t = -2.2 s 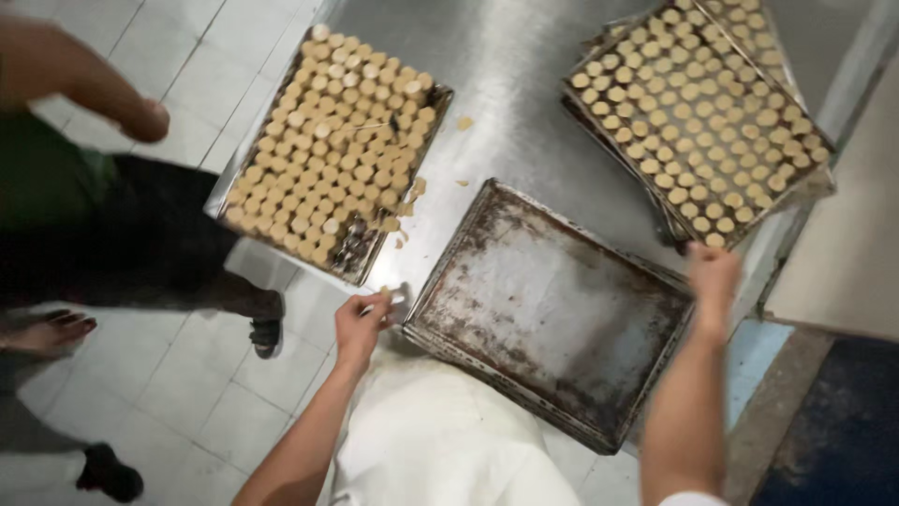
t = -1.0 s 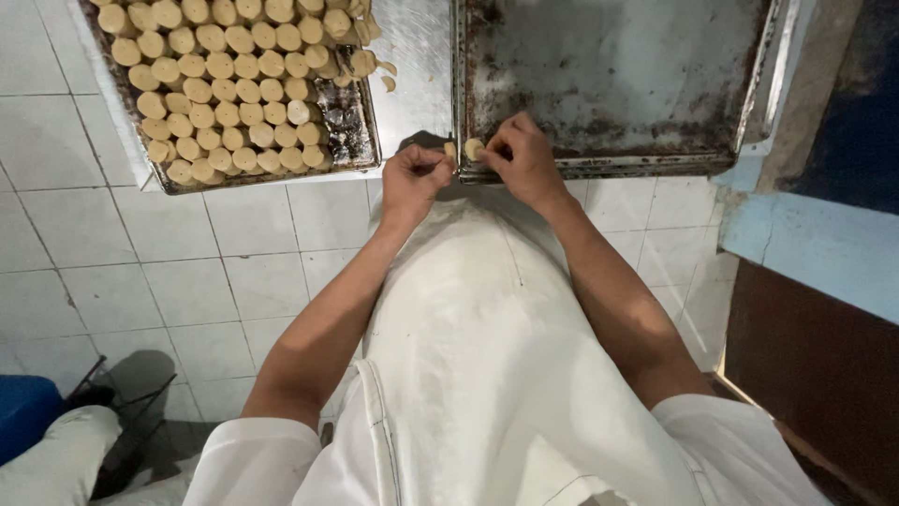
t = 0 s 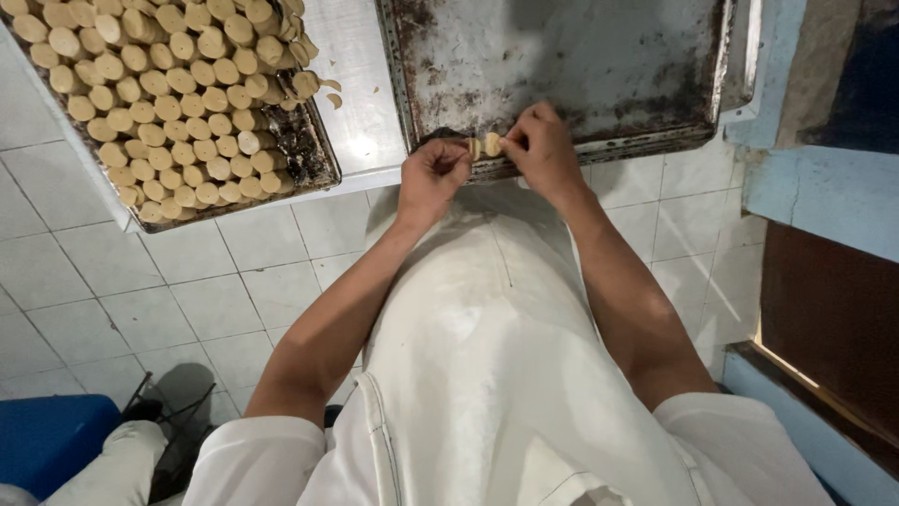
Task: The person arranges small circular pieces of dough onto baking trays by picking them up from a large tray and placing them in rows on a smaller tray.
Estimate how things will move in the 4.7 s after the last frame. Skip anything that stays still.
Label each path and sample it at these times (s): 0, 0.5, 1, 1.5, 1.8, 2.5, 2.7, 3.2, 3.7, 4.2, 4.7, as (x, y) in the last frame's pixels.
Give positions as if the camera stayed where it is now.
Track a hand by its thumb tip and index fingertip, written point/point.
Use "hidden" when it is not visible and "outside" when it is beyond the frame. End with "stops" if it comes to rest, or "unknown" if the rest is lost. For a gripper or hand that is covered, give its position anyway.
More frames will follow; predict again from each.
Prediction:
stack of dough slices: hidden hidden hidden (160, 220) (333, 146) (454, 150) (463, 153) (470, 152) (484, 148) (491, 140) (504, 142)
round dough slice: (492, 143) (454, 159) stops
round dough slice: hidden (503, 143) (469, 158) stops
left hand: (467, 160)/(466, 155) (482, 158)/(481, 135) (247, 146)/(217, 117) (184, 208)/(143, 199) (352, 161)/(336, 128) (464, 160)/(462, 138) (474, 164)/(472, 144) (482, 161)/(483, 140) (493, 162)/(494, 138) (496, 153)/(500, 128) (507, 146)/(514, 130)
right hand: (495, 141)/(507, 140) (521, 134)/(529, 135) (519, 137)/(540, 143) (533, 132)/(542, 123) (524, 133)/(531, 126) (499, 150)/(513, 152) (491, 165)/(496, 163) (496, 161)/(499, 160) (520, 149)/(529, 150) (541, 147)/(549, 151) (534, 150)/(537, 147)

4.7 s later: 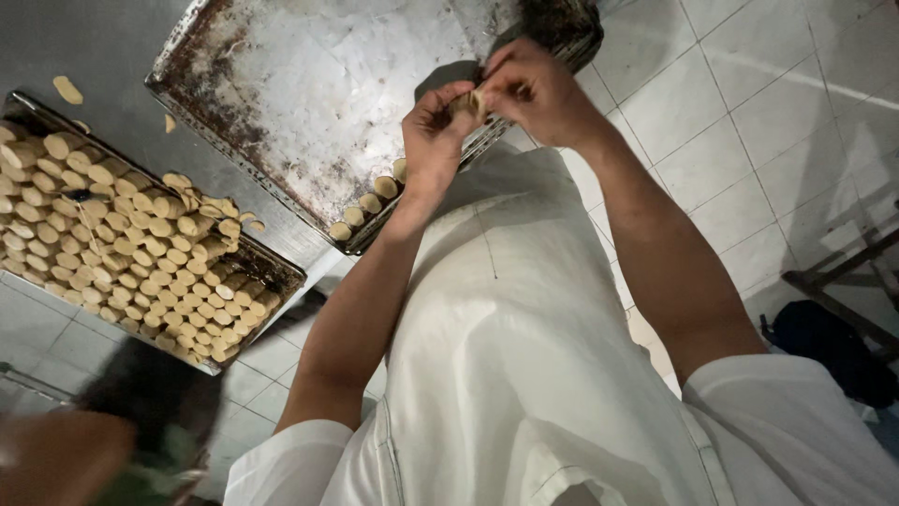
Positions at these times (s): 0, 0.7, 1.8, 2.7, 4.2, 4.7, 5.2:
stack of dough slices: (465, 104) (490, 79) (473, 59) (462, 75) (443, 97) (422, 114) hidden
left hand: (470, 106)/(469, 85) (499, 92)/(495, 63) (482, 75)/(474, 43) (471, 85)/(465, 57) (452, 111)/(449, 112) (433, 124)/(431, 125) (404, 150)/(392, 137)
right hand: (488, 103)/(492, 96) (534, 47)/(552, 46) (509, 35)/(533, 25) (492, 51)/(510, 36) (459, 91)/(467, 74) (443, 98)/(453, 82) (515, 9)/(529, 8)

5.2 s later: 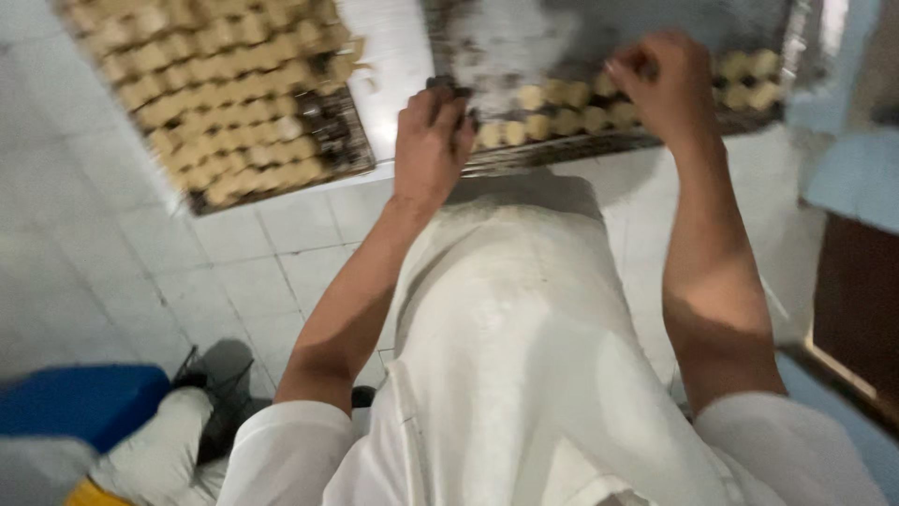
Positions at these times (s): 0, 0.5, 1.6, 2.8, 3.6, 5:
stack of dough slices: hidden hidden (454, 115) (466, 86) (482, 85) (498, 88)
left hand: (464, 125)/(461, 106) (356, 193)/(368, 168) (467, 123)/(463, 98) (475, 98)/(474, 76) (491, 96)/(492, 69) (506, 101)/(511, 74)
right hand: (613, 66)/(622, 73) (616, 94)/(626, 89) (479, 113)/(486, 104) (484, 86)/(497, 80) (503, 89)/(515, 82) (517, 93)/(528, 88)

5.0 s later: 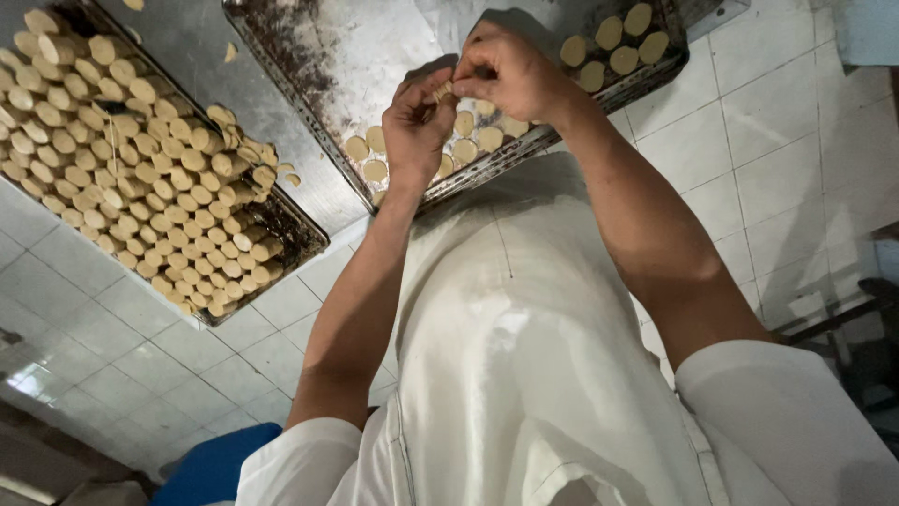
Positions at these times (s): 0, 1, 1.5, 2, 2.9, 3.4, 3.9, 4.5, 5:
stack of dough slices: (442, 90) (468, 72) (467, 64) (463, 19) (453, 74) (472, 72) (478, 63) (501, 50) (489, 58)
left hand: (455, 99)/(450, 72) (457, 78)/(462, 73) (462, 76)/(464, 70) (457, 39)/(466, 32) (457, 88)/(448, 77) (474, 89)/(466, 92) (480, 79)/(472, 82) (499, 63)/(501, 61) (508, 45)/(510, 24)
right hand: (461, 88)/(471, 79) (475, 65)/(486, 61) (480, 64)/(483, 61) unknown

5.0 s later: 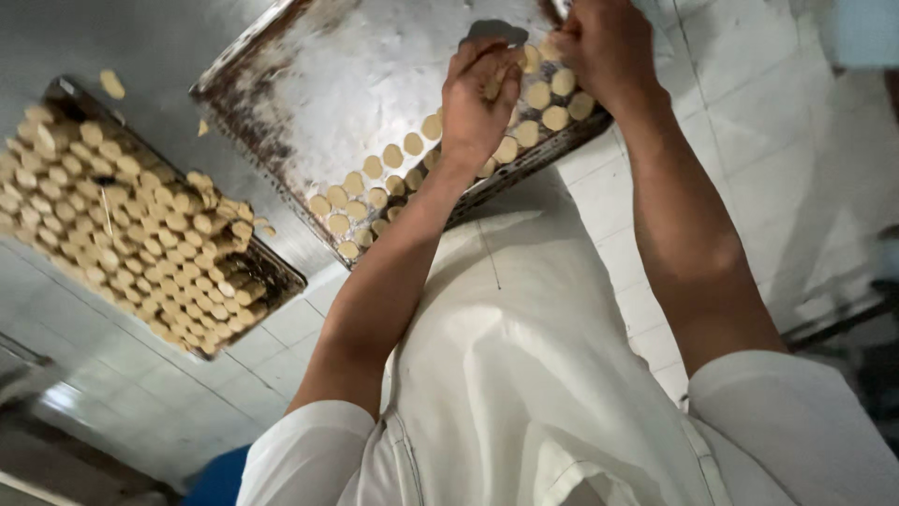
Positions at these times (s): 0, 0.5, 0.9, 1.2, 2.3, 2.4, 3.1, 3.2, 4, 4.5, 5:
stack of dough slices: hidden hidden hidden (362, 192) (401, 152) (403, 149) (416, 139) (422, 135) (433, 121) (451, 112) (462, 98)
left hand: (511, 72)/(514, 53) (357, 167)/(366, 160) (336, 253)/(333, 236) (376, 200)/(360, 181) (415, 156)/(408, 136) (417, 154)/(408, 133) (429, 145)/(422, 122) (436, 142)/(428, 116) (439, 133)/(438, 125) (459, 124)/(452, 97) (467, 112)/(462, 86)
right hand: (555, 36)/(570, 29) (466, 134)/(465, 110) (463, 146)/(462, 122) (423, 147)/(425, 135) (425, 141)/(432, 129) (427, 140)/(437, 126) (445, 122)/(458, 112) (449, 124)/(461, 112) (451, 116)/(468, 108) (464, 115)/(470, 104) (478, 103)/(489, 91)

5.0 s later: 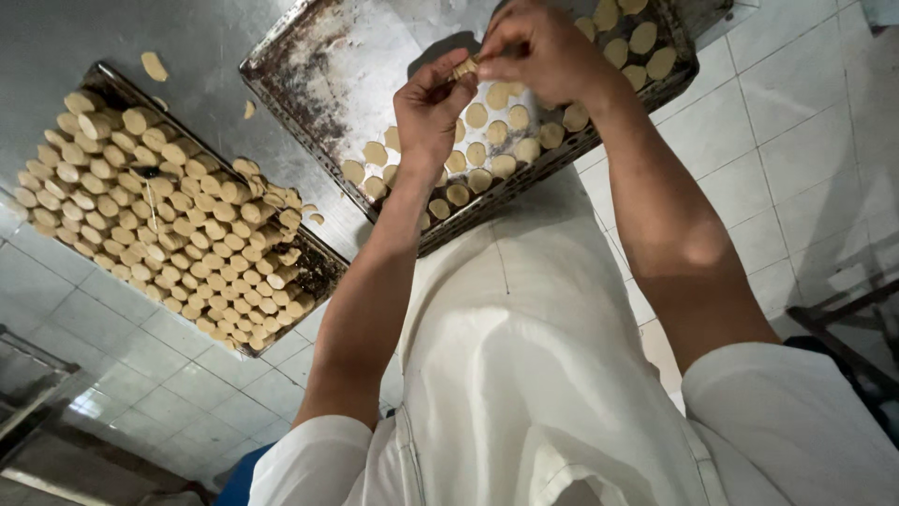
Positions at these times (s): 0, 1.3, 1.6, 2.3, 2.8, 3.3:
stack of dough slices: (464, 67) hidden hidden hidden (471, 33) (501, 35)
left hand: (471, 82)/(463, 55) (481, 62)/(484, 59) (483, 59)/(484, 56) (505, 38)/(501, 30) (479, 52)/(470, 15) (500, 52)/(488, 46)
right hand: (482, 71)/(491, 57) (500, 39)/(511, 41) (494, 39)/(506, 41) unknown

